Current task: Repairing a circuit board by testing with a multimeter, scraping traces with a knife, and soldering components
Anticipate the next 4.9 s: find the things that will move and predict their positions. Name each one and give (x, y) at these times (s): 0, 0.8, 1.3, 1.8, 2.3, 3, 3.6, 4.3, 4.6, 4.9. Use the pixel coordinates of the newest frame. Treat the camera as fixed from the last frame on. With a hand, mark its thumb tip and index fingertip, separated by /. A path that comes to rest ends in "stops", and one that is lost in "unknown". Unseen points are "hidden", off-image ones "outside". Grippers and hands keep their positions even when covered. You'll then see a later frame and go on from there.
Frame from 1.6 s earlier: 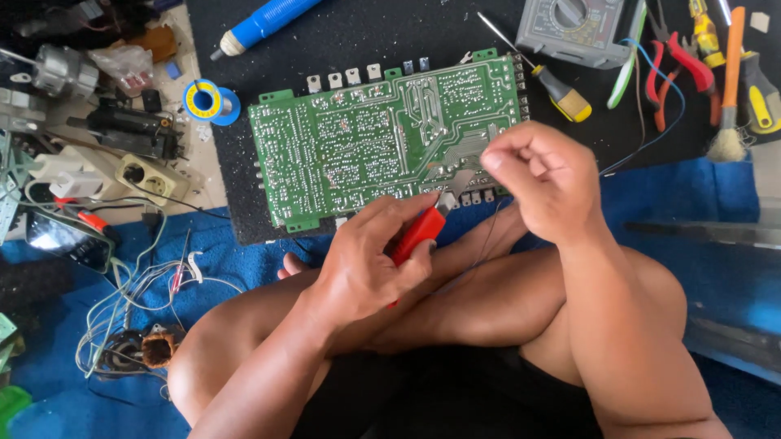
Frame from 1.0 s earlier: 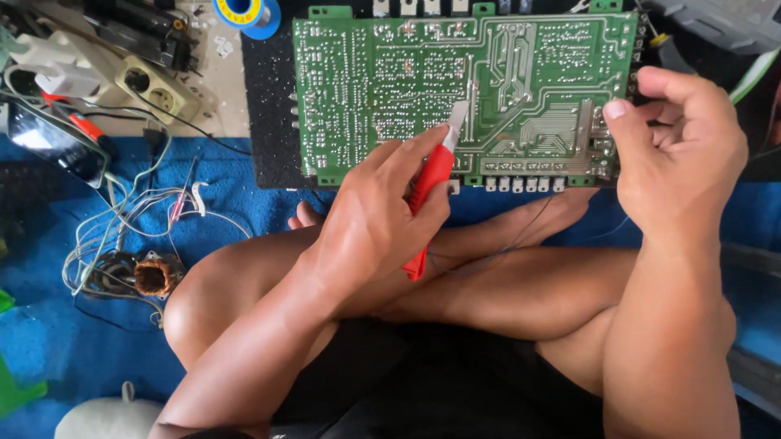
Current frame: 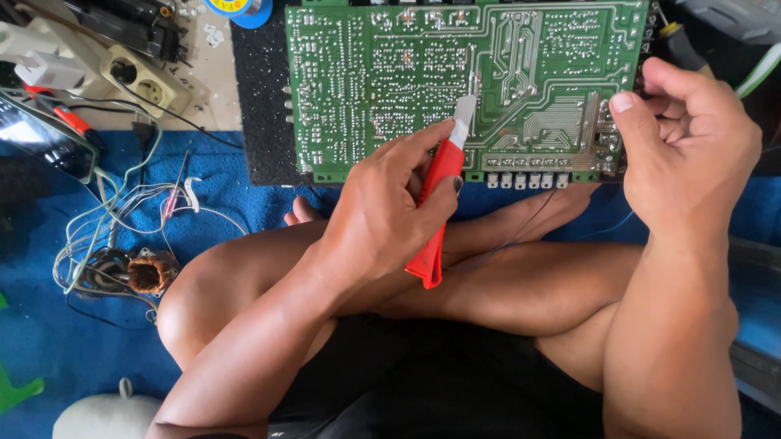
red utility knife: (441, 190) (462, 182) (443, 183) (442, 186) (444, 192) (444, 191) (442, 186) (465, 115) (466, 111) (433, 194)
left hand: (447, 189)/(446, 127) (458, 188)/(465, 126) (451, 187)/(449, 119) (449, 188)/(448, 123) (450, 188)/(445, 128) (450, 189)/(445, 128) (449, 190)/(451, 119) (456, 191)/(459, 122) (458, 189)/(457, 118) (442, 195)/(436, 116)

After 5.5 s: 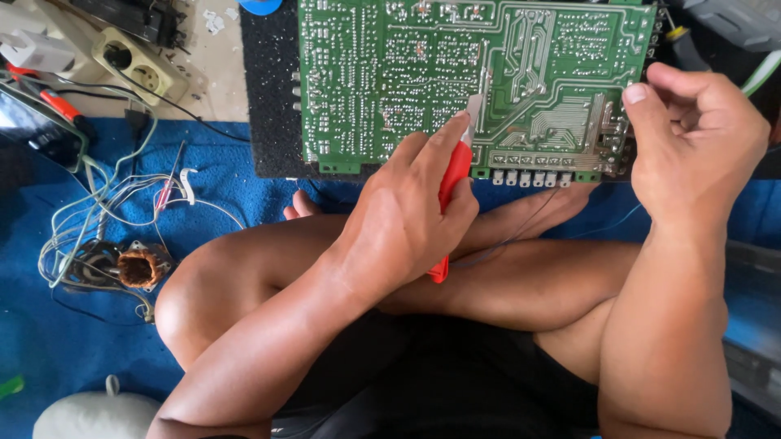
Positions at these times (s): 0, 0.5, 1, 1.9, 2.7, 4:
green circuit board: (471, 85) (469, 86) (469, 87) (475, 118) (475, 117) (474, 108)
left hand: (459, 188)/(457, 114) (460, 186)/(458, 120) (454, 183)/(450, 113) (453, 188)/(457, 111) (457, 189)/(461, 120) (461, 183)/(475, 108)
right hand: (639, 93)/(654, 79) (635, 93)/(650, 80) (634, 98)/(647, 82) (648, 130)/(671, 99) (641, 125)/(667, 98) (640, 111)/(664, 92)

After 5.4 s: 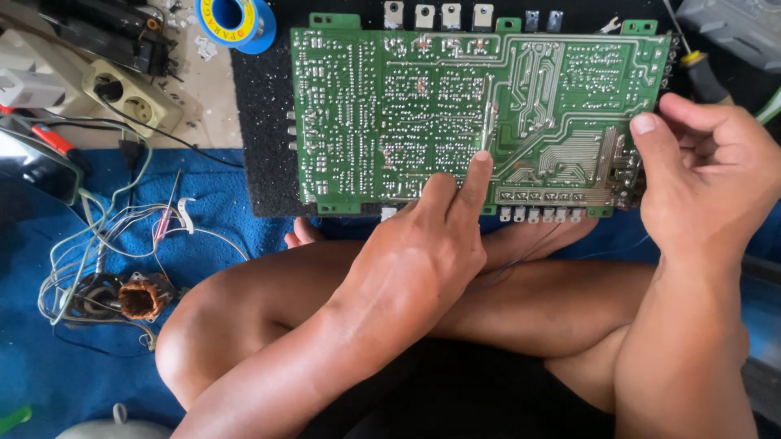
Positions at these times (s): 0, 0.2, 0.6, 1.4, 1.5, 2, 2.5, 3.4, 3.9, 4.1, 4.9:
green circuit board: (473, 119) (472, 118) (472, 113) (464, 112) (464, 112) (463, 111) (463, 110) (467, 102) stops
red utility knife: (486, 141) (488, 142) (465, 223) (454, 217) (455, 220) (456, 222) (439, 209) (446, 221) stops
left hand: (443, 224)/(459, 180) (470, 223)/(582, 206) (471, 227)/(469, 139) (462, 223)/(458, 138) (462, 227)/(460, 138) (463, 228)/(462, 141) (446, 217)/(437, 132) (454, 220)/(457, 156) stops
right hand: (645, 123)/(665, 110) (647, 122)/(664, 109) (646, 117)/(665, 106) (644, 115)/(663, 106) (643, 114)/(665, 104) (643, 113)/(664, 103) (643, 113)/(663, 98) (639, 111)/(665, 90) (643, 108)/(669, 89) stops

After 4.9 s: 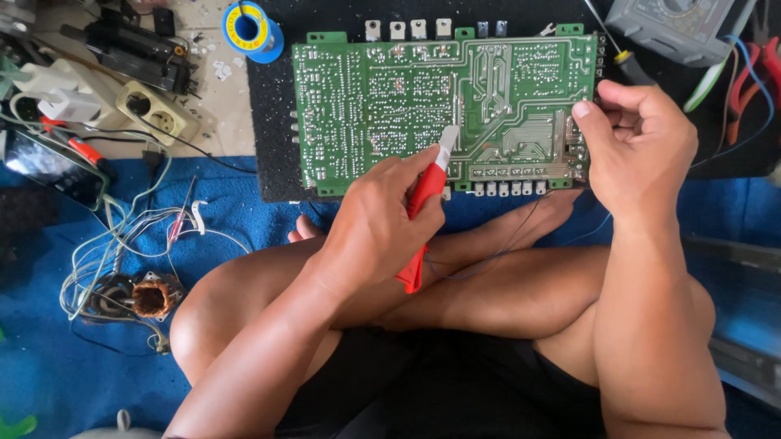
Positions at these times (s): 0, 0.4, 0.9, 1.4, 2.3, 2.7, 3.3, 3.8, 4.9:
green circuit board: (445, 112) (444, 113) (448, 112) (447, 113) (440, 113) (442, 111) (444, 111) (445, 114) (435, 128)
red utility knife: (425, 204) (427, 205) (435, 204) (435, 207) (430, 211) (432, 209) (437, 205) hidden (624, 222)
left hand: (433, 203)/(432, 150) (437, 205)/(436, 151) (443, 205)/(443, 148) (444, 208)/(443, 152) (440, 206)/(434, 143) (443, 202)/(440, 137) (440, 198)/(446, 129) (450, 206)/(447, 139) (340, 130)/(330, 91)
right hand: (584, 110)/(601, 94) (585, 110)/(601, 94) (588, 108)/(604, 93) (589, 107)/(605, 91) (584, 110)/(601, 94) (584, 109)/(601, 93) (585, 108)/(603, 92) (587, 110)/(605, 93) (564, 181)/(587, 165)

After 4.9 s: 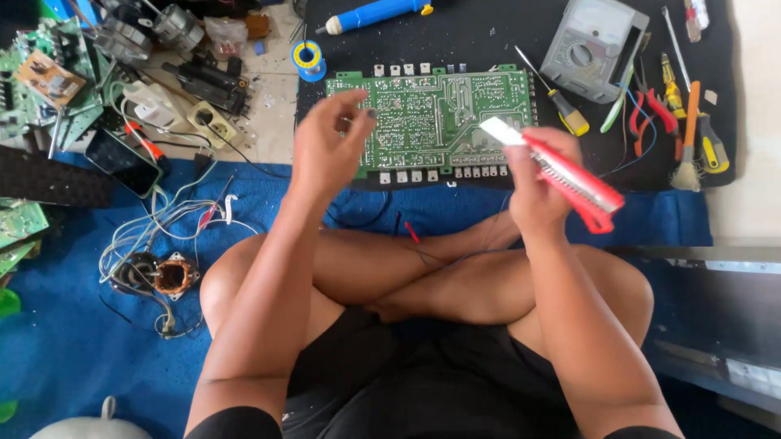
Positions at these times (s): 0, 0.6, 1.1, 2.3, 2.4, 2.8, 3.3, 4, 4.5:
green circuit board: (432, 122) (419, 121) (419, 128) (418, 115) (414, 117) (416, 120) (418, 110) (424, 130) (436, 128)
red utility knife: (555, 171) (588, 116) (550, 180) (504, 187) (503, 186) (503, 185) (500, 183) (602, 160) (611, 157)
left hand: (371, 119)/(365, 99) (335, 140)/(303, 103) (378, 139)/(382, 113) (420, 146)/(420, 135) (417, 148)/(418, 133) (432, 197)/(428, 151) (423, 188)/(431, 148) (339, 151)/(321, 114) (330, 126)/(331, 115)
right hand: (515, 147)/(527, 137) (556, 104)/(560, 80) (483, 148)/(510, 135) (465, 174)/(484, 152) (468, 169)/(483, 152) (472, 166)/(475, 150) (469, 163)/(472, 149) (563, 138)/(572, 113) (584, 144)/(588, 123)

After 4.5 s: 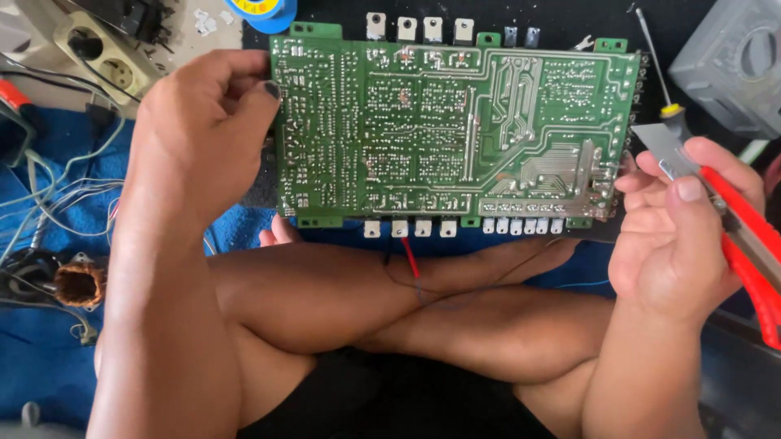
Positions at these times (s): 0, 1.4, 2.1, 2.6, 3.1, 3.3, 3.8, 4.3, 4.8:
green circuit board: (449, 132) (456, 127) (472, 140) (481, 144) (470, 131) (463, 124) (458, 127) (426, 151) (420, 205)
red utility knife: (729, 224) (681, 173) hidden hidden hidden hidden hidden (780, 251) outside
left hand: (262, 99)/(267, 71) (274, 100)/(286, 79) (271, 102)/(287, 81) (267, 104)/(281, 90) (272, 97)/(276, 69) (273, 98)/(277, 66) (273, 101)/(276, 70) (248, 98)/(240, 56) (192, 101)/(171, 49)
right hand: (689, 188)/(708, 148) (730, 233)/(714, 242) (744, 247)/(719, 167) (750, 266)/(721, 184) (754, 266)/(727, 183) (743, 265)/(734, 249) (744, 260)/(731, 164) (778, 228)/(771, 173) outside

